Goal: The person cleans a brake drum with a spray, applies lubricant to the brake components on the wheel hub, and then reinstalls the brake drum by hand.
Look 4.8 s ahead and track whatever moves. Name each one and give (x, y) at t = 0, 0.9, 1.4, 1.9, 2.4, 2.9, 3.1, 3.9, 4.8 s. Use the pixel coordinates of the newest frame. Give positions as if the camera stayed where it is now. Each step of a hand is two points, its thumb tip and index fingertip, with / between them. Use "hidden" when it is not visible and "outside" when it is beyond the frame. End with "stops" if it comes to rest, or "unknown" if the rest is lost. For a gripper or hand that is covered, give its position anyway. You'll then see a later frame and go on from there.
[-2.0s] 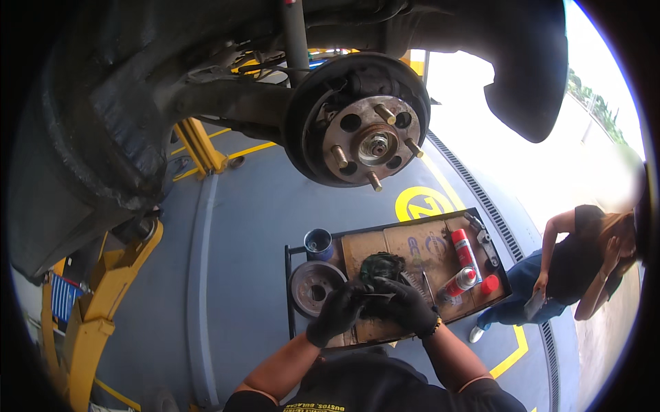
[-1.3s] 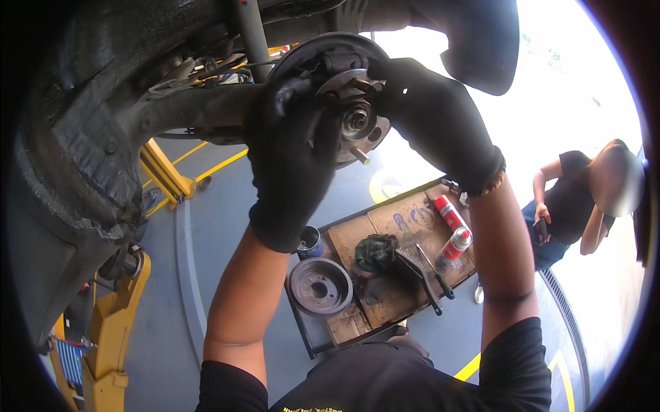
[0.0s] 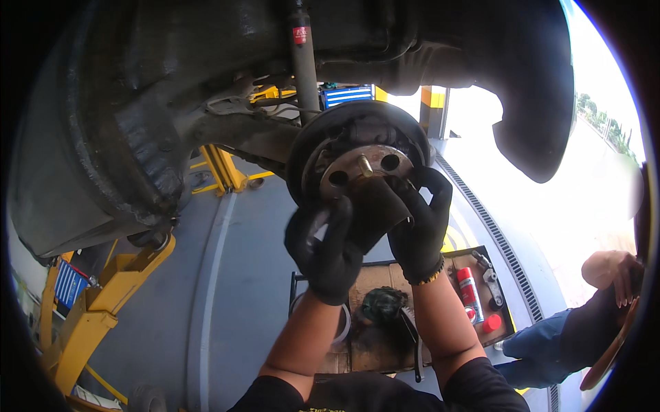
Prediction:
dark sandpaper sheet: (375, 208) (379, 206) (379, 204) (385, 197) (382, 196) (379, 195) (375, 199) (386, 201) (386, 197)
left hand: (352, 216)/(346, 200) (354, 207)/(359, 173) (341, 211)/(355, 175) (341, 203)/(354, 166) (346, 214)/(359, 174) (341, 205)/(360, 161) (368, 247)/(359, 181) (358, 199)/(366, 165) (363, 208)/(362, 169)
right hand: (386, 211)/(392, 176) (380, 190)/(389, 169) (382, 190)/(386, 171) (392, 181)/(391, 165) (392, 187)/(389, 173) (386, 189)/(379, 170) (392, 184)/(384, 167) (386, 201)/(389, 174) (396, 188)/(390, 174)

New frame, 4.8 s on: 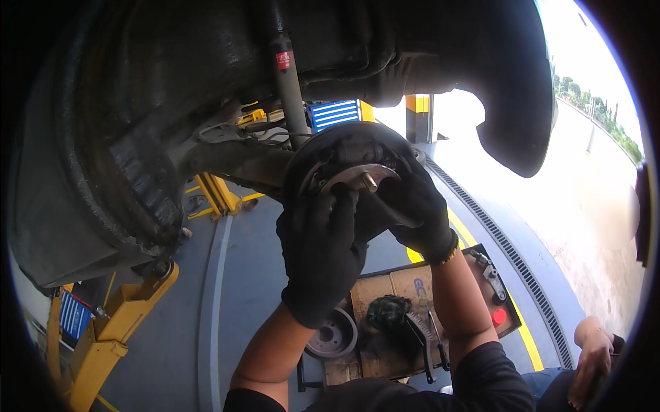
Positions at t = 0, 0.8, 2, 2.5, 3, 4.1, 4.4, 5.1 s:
dark sandpaper sheet: (377, 211) (358, 214) (359, 204) (385, 214) (379, 214) (372, 212) stops
left hand: (357, 224)/(352, 188) (337, 247)/(347, 203) (355, 222)/(358, 179) (371, 252)/(377, 218) (365, 208)/(357, 185) (364, 207)/(358, 178) (351, 203)/(356, 176) (356, 204)/(361, 177)
right hand: (387, 201)/(379, 189) (397, 227)/(383, 190) (370, 212)/(367, 202) (406, 238)/(392, 211) (387, 219)/(397, 197) (381, 227)/(391, 206) (378, 227)/(388, 203) (375, 229)/(388, 199)

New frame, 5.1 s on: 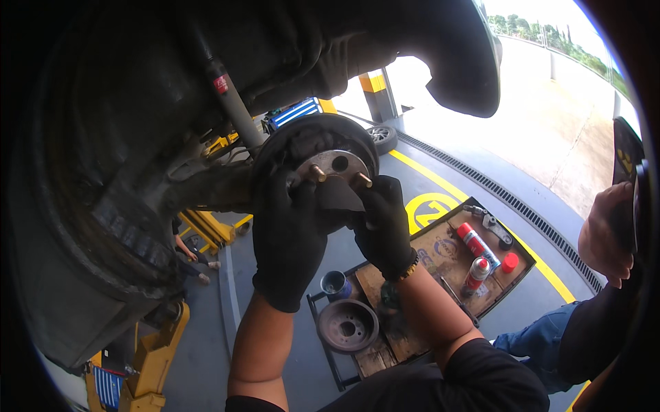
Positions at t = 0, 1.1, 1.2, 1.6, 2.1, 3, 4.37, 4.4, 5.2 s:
dark sandpaper sheet: (338, 200) (337, 194) (338, 194) (337, 199) (342, 195) (376, 203) (338, 203) stops
left hand: (321, 196)/(317, 169) (322, 196)/(320, 167) (323, 194)/(319, 165) (314, 208)/(315, 176) (320, 196)/(320, 162) (311, 216)/(291, 197) (322, 207)/(306, 195) (323, 206)/(307, 194) (321, 206)/(303, 187)
right hand: (351, 214)/(352, 182) (355, 204)/(346, 186) (354, 197)/(354, 174) (348, 205)/(352, 184) (351, 211)/(347, 182) (382, 219)/(374, 200) (362, 197)/(344, 169) (364, 197)/(345, 170) (362, 194)/(351, 171)

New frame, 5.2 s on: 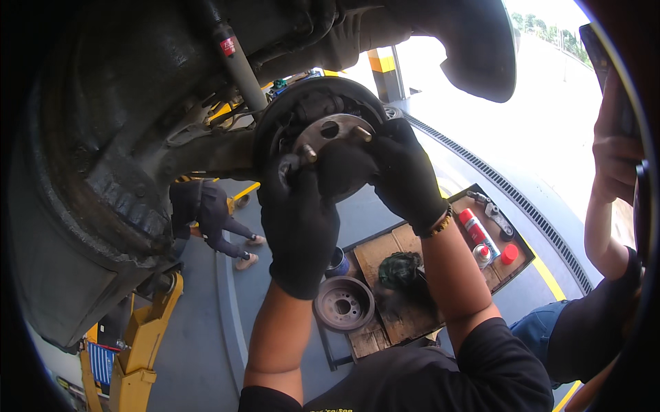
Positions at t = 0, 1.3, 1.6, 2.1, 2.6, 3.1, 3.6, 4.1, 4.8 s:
dark sandpaper sheet: (343, 168) (386, 176) (397, 191) (345, 158) (343, 168) stops
left hand: (326, 174)/(308, 152) (330, 209)/(298, 186) (329, 189)/(305, 157) (332, 187)/(306, 156) (327, 189)/(310, 179) (323, 181)/(312, 161) (326, 182)/(309, 161) (327, 189)/(321, 173) (329, 174)/(317, 164)
right hand: (368, 165)/(359, 140) (402, 193)/(396, 186) (408, 195)/(402, 178) (371, 151)/(360, 134) (368, 155)/(355, 132) (368, 153)/(351, 133) (378, 153)/(359, 135) (373, 152)/(352, 132) (369, 165)/(355, 136)

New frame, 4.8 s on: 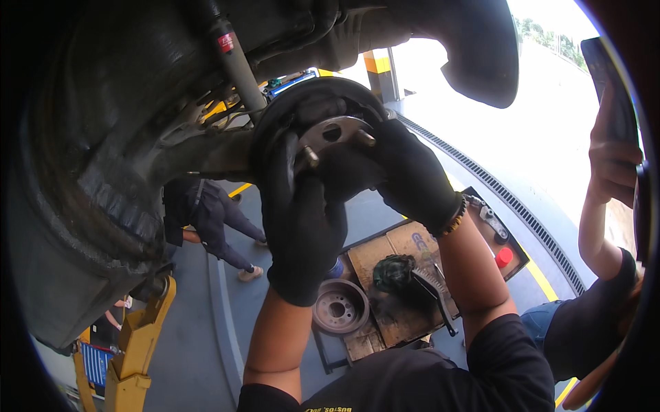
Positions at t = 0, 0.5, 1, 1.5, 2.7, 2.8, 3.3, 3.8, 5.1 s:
dark sandpaper sheet: (348, 170) (391, 197) (396, 294) (386, 328) (385, 304) stops
uncapped brake cleaner spray can: hidden hidden (470, 267) (470, 267) (399, 295) (391, 293) (377, 290) (376, 301) (394, 279)
black tool cart with cardboard top: (411, 276) (411, 276) (411, 276) (411, 276) (402, 287) (405, 289) (416, 282) stops
left hand: (332, 179)/(319, 168) (329, 204)/(308, 173) (327, 210)/(309, 191) (367, 338)/(367, 326) (343, 339)/(338, 328) (337, 335)/(322, 320) (332, 347)/(314, 338) stops
right hand: (370, 169)/(357, 139) (411, 218)/(416, 214) (402, 312)/(400, 305) (399, 333)/(396, 326) (388, 296)/(396, 254) (378, 292)/(392, 241) (365, 292)/(355, 253) (366, 303)/(348, 273) (359, 269)/(345, 211)

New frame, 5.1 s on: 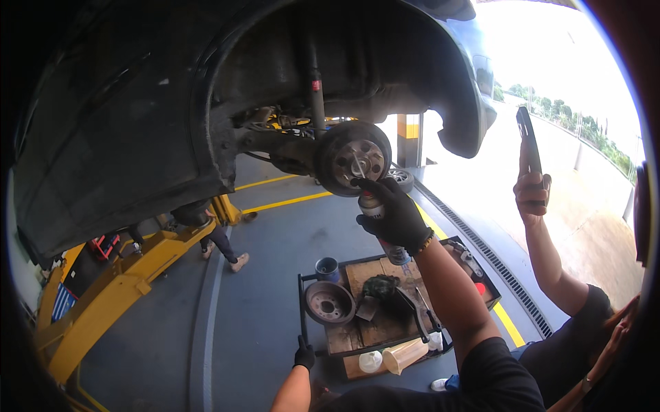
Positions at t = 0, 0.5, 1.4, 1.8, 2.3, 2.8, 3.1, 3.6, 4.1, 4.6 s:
uncapped brake cleaner spray can: (382, 225) (399, 240) (349, 204) (339, 232) (387, 249) (418, 203) (420, 207) (393, 272) (391, 319) (391, 319)
black-handled screwdriver: (429, 311) (429, 311) (429, 311) (429, 311) (429, 311) (429, 311) (429, 311) (427, 307) (424, 302) (442, 286)
right hand: (363, 221)/(363, 181) (382, 236)/(381, 201) (331, 196)/(321, 163) (333, 235)/(323, 212) (380, 232)/(394, 204) (430, 173)/(433, 150) (427, 181)/(432, 156) (395, 252)/(408, 223) (423, 303)/(431, 292) (440, 301)/(442, 289)

